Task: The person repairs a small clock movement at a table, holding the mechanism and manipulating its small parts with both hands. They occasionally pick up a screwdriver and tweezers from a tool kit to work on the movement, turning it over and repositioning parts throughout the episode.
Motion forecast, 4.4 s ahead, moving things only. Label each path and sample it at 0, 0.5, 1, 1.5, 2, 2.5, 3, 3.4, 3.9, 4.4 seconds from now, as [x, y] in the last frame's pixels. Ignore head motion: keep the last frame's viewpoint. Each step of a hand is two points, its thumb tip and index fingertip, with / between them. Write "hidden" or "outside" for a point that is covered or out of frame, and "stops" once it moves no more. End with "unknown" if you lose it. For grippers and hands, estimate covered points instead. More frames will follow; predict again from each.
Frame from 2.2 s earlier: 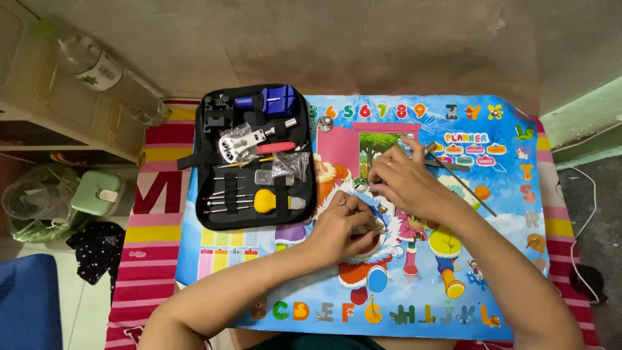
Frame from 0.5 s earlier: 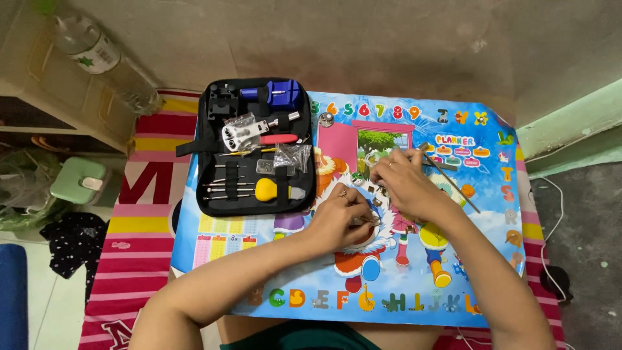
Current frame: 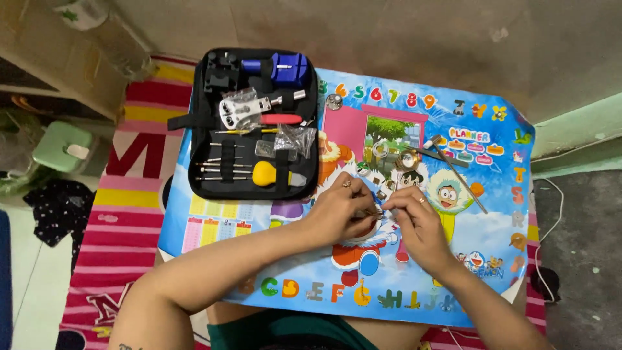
small metal watchmaker's hammer: [457, 176] [457, 176] [457, 176] [457, 176] [452, 169] [455, 201] [424, 217] [422, 216] [416, 216] [462, 185]
right hand: [398, 207]/[381, 209] [388, 208]/[378, 210] [386, 211]/[375, 213] [381, 213]/[375, 218] [426, 191]/[420, 192] [444, 191]/[442, 189] [425, 209]/[419, 209] [423, 210]/[418, 209] [420, 209]/[416, 210] [461, 186]/[463, 179]

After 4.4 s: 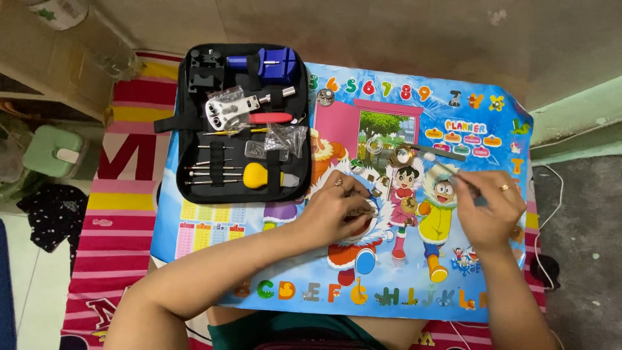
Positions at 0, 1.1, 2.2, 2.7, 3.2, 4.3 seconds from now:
small metal watch piece: [363, 213] [357, 195] [369, 207] [361, 199] [361, 208] [360, 208]
small metal watchmaker's hammer: [460, 178] [468, 169] stops
left hand: [365, 217]/[367, 212] [364, 199]/[361, 194] [365, 208]/[368, 203] [364, 200]/[362, 198] [365, 210]/[363, 208] [364, 211]/[363, 207]
right hand: [459, 179]/[461, 173] [392, 187]/[391, 181] [377, 205]/[372, 205] [388, 201]/[385, 201] [382, 192]/[381, 193] [388, 183]/[381, 182]

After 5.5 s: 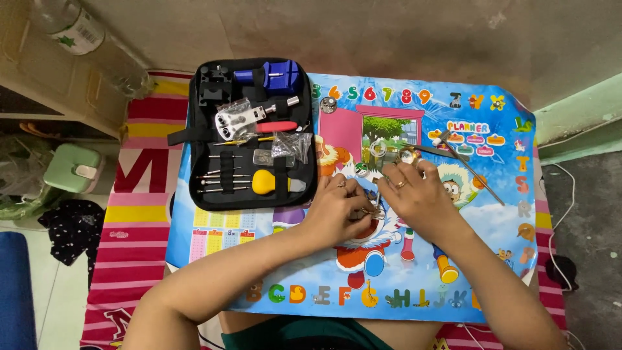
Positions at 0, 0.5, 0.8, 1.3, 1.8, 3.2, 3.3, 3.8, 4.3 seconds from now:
right hand: [392, 178]/[381, 179] [390, 183]/[381, 182] [393, 184]/[384, 184] [414, 195]/[411, 195] [404, 208]/[407, 202] [387, 217]/[376, 216] stops

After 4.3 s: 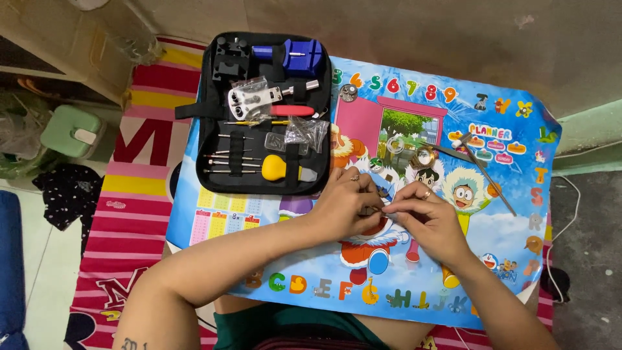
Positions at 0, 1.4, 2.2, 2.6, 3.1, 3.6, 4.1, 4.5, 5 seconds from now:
small metal watchmaker's hammer: [487, 177] [487, 177] [490, 174] [479, 207] [437, 211] [431, 211] [433, 211] [430, 211] [428, 208]
right hand: [393, 213]/[385, 212] [394, 209]/[385, 210] [482, 182]/[485, 164] [470, 192]/[467, 187] [437, 208]/[431, 204] [435, 207]/[428, 203] stops

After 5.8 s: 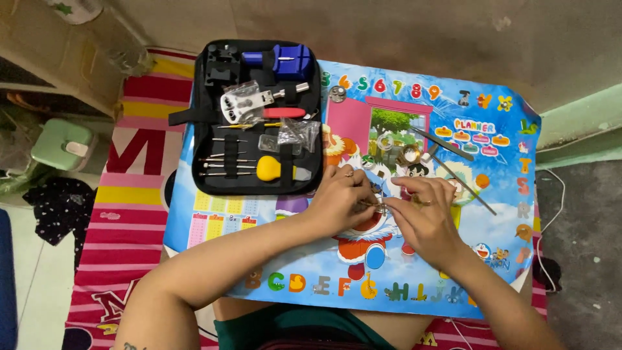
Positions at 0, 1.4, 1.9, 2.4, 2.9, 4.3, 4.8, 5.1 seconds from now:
right hand: [390, 203]/[386, 202] [411, 207]/[406, 213] [403, 206]/[398, 208] [388, 203]/[380, 202] [388, 204]/[379, 201] [379, 208]/[373, 201] stops

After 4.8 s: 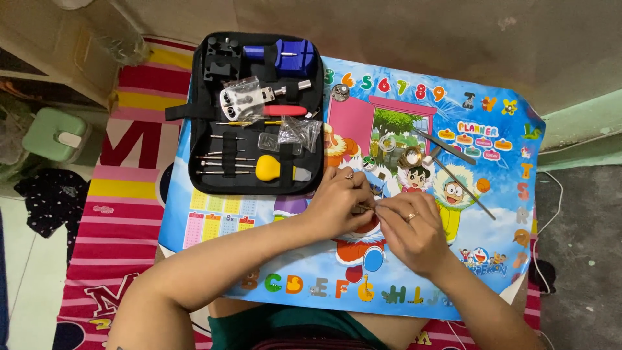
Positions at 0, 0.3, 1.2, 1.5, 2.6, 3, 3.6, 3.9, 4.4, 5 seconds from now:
small metal watchmaker's hammer: [462, 188] [462, 188] [462, 188] [462, 188] [418, 229] [422, 228] [423, 228] [422, 229] [417, 229] [446, 225]
right hand: [379, 212]/[375, 208] [381, 212]/[375, 209] [380, 210]/[376, 211] [381, 209]/[380, 204] [421, 228]/[421, 220] [423, 227]/[419, 219] [420, 228]/[419, 220] [418, 228]/[416, 219] [418, 230]/[417, 222] [443, 222]/[446, 215]

